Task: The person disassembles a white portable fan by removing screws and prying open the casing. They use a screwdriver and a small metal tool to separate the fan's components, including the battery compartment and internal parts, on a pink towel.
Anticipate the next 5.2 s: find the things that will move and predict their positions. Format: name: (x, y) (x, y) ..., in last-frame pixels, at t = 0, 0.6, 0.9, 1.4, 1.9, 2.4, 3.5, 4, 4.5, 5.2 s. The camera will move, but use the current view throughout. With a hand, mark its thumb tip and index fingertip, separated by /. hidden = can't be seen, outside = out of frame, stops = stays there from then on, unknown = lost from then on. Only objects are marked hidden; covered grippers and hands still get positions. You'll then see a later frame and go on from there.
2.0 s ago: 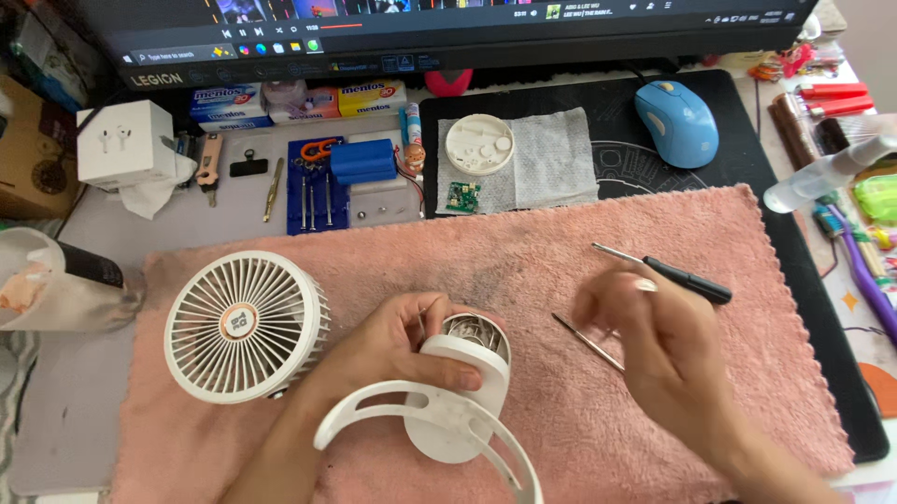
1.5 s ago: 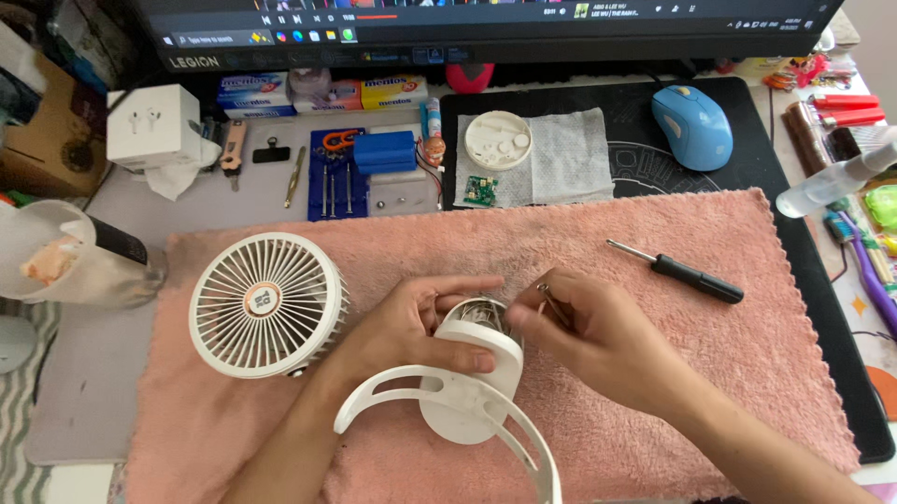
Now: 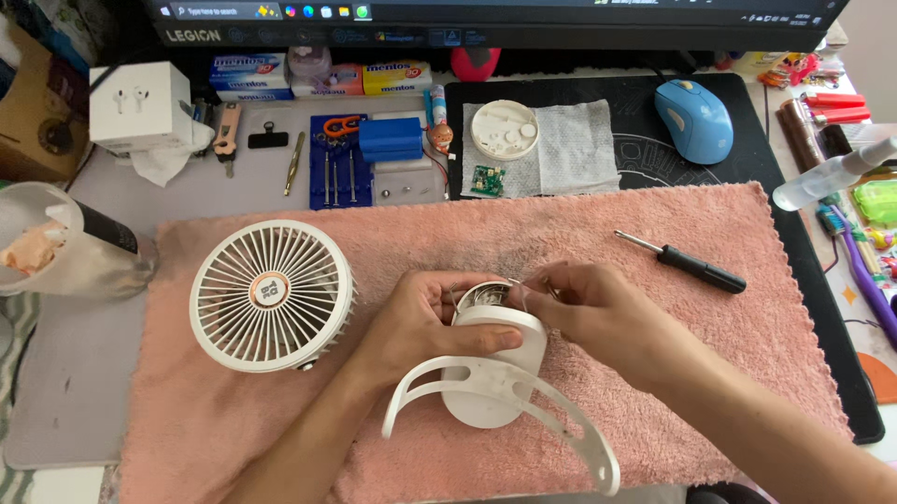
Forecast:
white fan clip base with curved bracket: (493, 367) (489, 374) (489, 375) (489, 372) (488, 374) (488, 373) (490, 375) (487, 376) (490, 369) (502, 347)
U-shaped wire spring: (484, 294) (490, 300) (487, 304) (490, 311) (492, 316) (492, 317) (495, 317) (494, 318) (489, 312) (511, 295)
silver precision screwdriver: (537, 288) (608, 266) (579, 287) (566, 293) (577, 285) (526, 271) (491, 274) (491, 278) (616, 228) (620, 351)
left hand: (519, 352)/(512, 297) (510, 357)/(521, 304) (513, 364)/(524, 312) (520, 364)/(536, 318) (517, 372)/(537, 325) (517, 373)/(536, 324) (521, 371)/(514, 337) (518, 377)/(520, 349) (509, 368)/(531, 317) (465, 231)/(522, 293)
right hand: (519, 307)/(513, 327) (596, 236)/(567, 264) (585, 285)/(562, 298) (542, 306)/(533, 308) (556, 294)/(540, 307) (513, 268)/(528, 305) (472, 287)/(532, 293) (463, 269)/(497, 303) (590, 230)/(583, 297) (586, 317)/(549, 317)

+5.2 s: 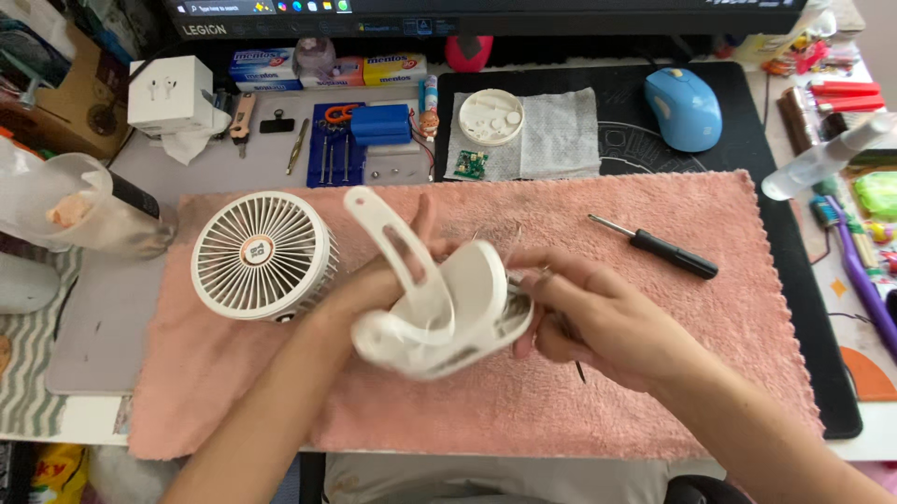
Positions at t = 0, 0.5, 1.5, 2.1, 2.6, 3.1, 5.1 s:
white fan clip base with curved bracket: (455, 311) (460, 282) (497, 313) (478, 329) (468, 267) (485, 274) (460, 329)
U-shaped wire spring: (462, 261) (471, 244) (500, 320) (576, 207) (650, 203) (685, 217) (685, 217)
silver precision screwdriver: (558, 315) (545, 295) (558, 283) (632, 195) (733, 205) hidden (692, 403)
left hand: (426, 203)/(488, 267) (413, 322)/(325, 257) (543, 360)/(511, 265) (524, 345)/(498, 286) (473, 335)/(477, 317) (459, 317)/(440, 296) (390, 378)/(418, 294)
right hand: (527, 282)/(496, 283) (507, 296)/(510, 302) (550, 274)/(547, 282) (631, 190)/(634, 195) (695, 202)/(704, 201) (726, 236)/(751, 225) (670, 417)/(657, 472)

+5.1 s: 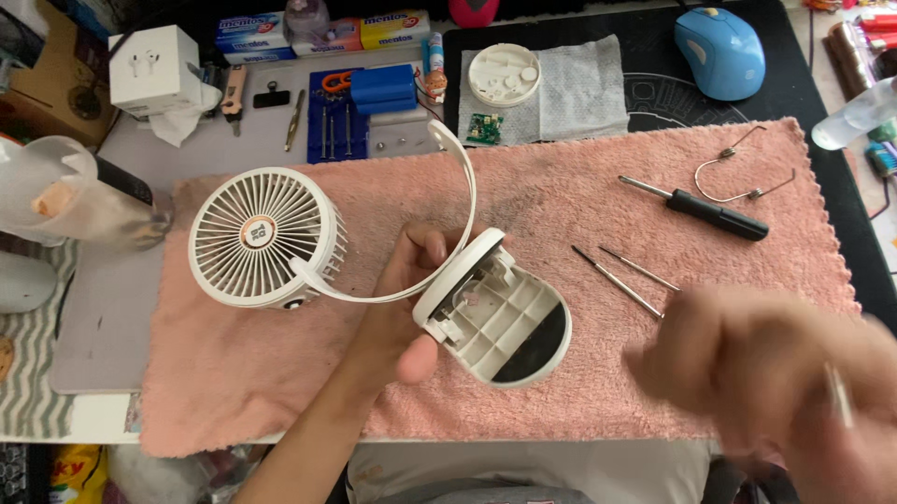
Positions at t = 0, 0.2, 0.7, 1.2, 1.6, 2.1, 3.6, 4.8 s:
white fan clip base with curved bracket: (491, 308) (478, 330) (479, 335) (485, 278) (490, 283) (493, 288) (446, 271) (454, 290)
black-handled screwdriver: (702, 211) (702, 211) (702, 211) (702, 211) (702, 211) (702, 211) (693, 208) (550, 295)
silver precision screwdriver: (837, 392) (715, 240) (574, 240) (506, 236) stops
left hand: (416, 365)/(440, 271) (386, 396)/(438, 283) (436, 300)/(442, 284) (434, 306)/(442, 256) (456, 340)/(440, 255) (454, 355)/(443, 262) (396, 276)/(438, 225) (395, 284)/(444, 252)
right hand: (800, 410)/(756, 473) (697, 239)/(629, 282) (570, 269)/(554, 240) (514, 408)/(538, 240) (472, 354)/(523, 246) (468, 355)/(531, 243) (716, 245)/(723, 210) (590, 316)/(572, 274)

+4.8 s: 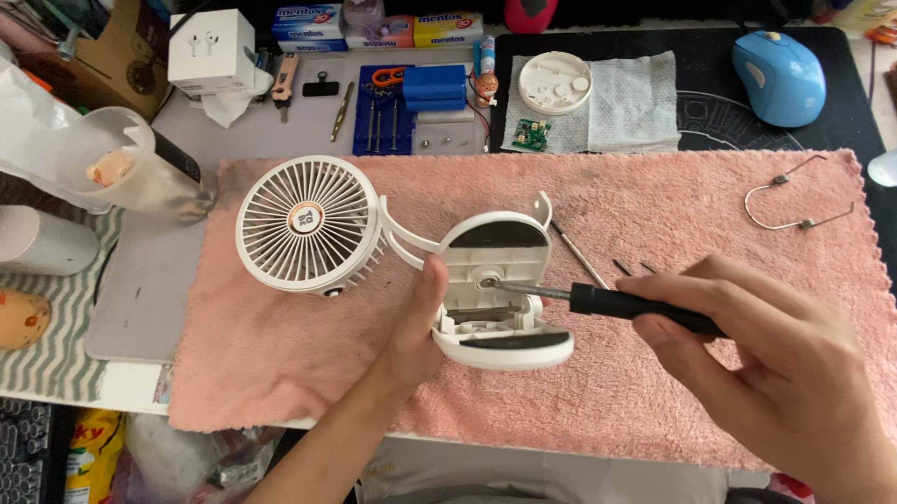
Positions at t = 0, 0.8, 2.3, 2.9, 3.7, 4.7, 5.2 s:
white fan clip base with curved bracket: (498, 291) (515, 329) (551, 308) (564, 318) (561, 342) (538, 365) (549, 374)
black-handled screwdriver: (617, 304) (714, 259) stops
left hand: (440, 280)/(490, 252) (462, 340)/(513, 244) (524, 326)/(541, 245) (530, 362)/(541, 243) (514, 405)/(458, 176) (503, 395)/(521, 247) (522, 453)/(545, 295)
right hand: (647, 329)/(630, 286) (736, 280)/(733, 263) (543, 379)/(612, 242) (554, 396)/(635, 240) (533, 426)/(637, 292) (536, 427)/(630, 329) (523, 440)/(629, 320)

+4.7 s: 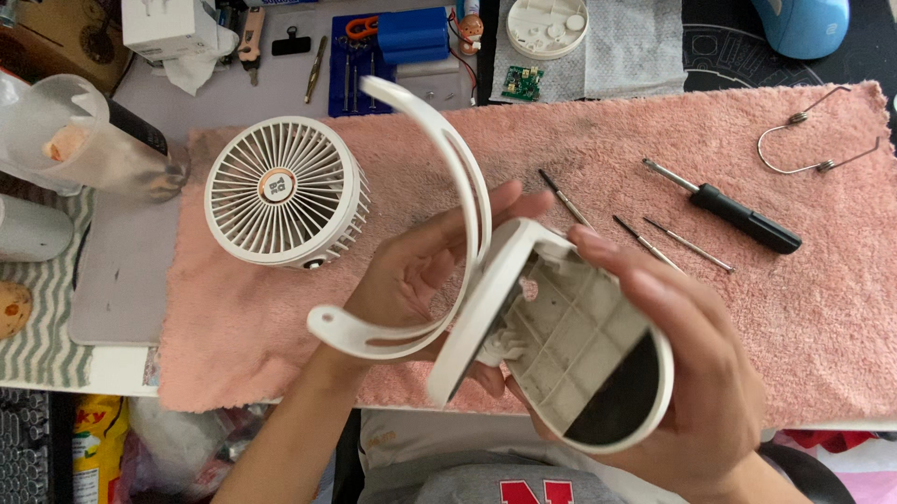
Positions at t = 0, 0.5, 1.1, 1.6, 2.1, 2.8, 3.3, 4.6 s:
white fan clip base with curved bracket: (533, 329) (546, 338) (526, 362) (523, 371) (495, 382) (500, 395) (509, 383) (533, 344)
left hand: (495, 362)/(512, 200) (516, 423)/(539, 252) (513, 357)/(515, 267) (524, 349)/(532, 265) (499, 310)/(535, 285) (508, 419)/(534, 304) (510, 344)/(527, 289) (534, 412)/(544, 266)
right hand: (532, 395)/(635, 284) (520, 408)/(634, 276) (528, 445)/(603, 305) (557, 413)/(599, 329) (525, 441)/(591, 362) (564, 431)/(598, 382) (570, 418)/(597, 342) (518, 426)/(609, 269)

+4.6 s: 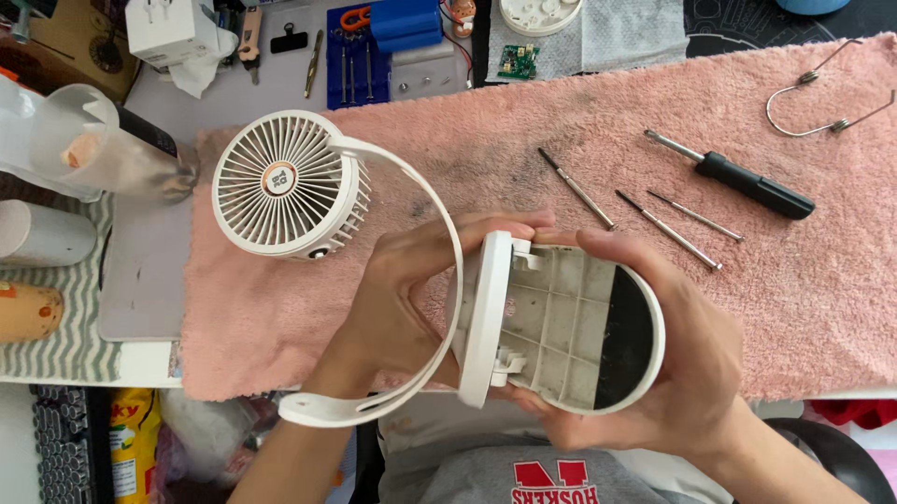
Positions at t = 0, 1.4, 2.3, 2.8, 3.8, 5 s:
white fan clip base with curved bracket: (526, 322) (582, 259) (581, 224) (479, 242) (523, 226) (514, 278)
thin silver precision screwdriver: (695, 216) (695, 216) (695, 216) (695, 216) (643, 242) hidden
left hand: (526, 388)/(531, 244) (516, 263)/(507, 223) (580, 346)/(519, 174) (555, 296)/(475, 171) (541, 268)/(506, 196) (507, 336)/(506, 251)
right hand: (516, 404)/(599, 244) (655, 225)/(572, 220) (649, 209)/(548, 213) (569, 265)/(529, 276) (666, 274)/(637, 250) (418, 33)/outside

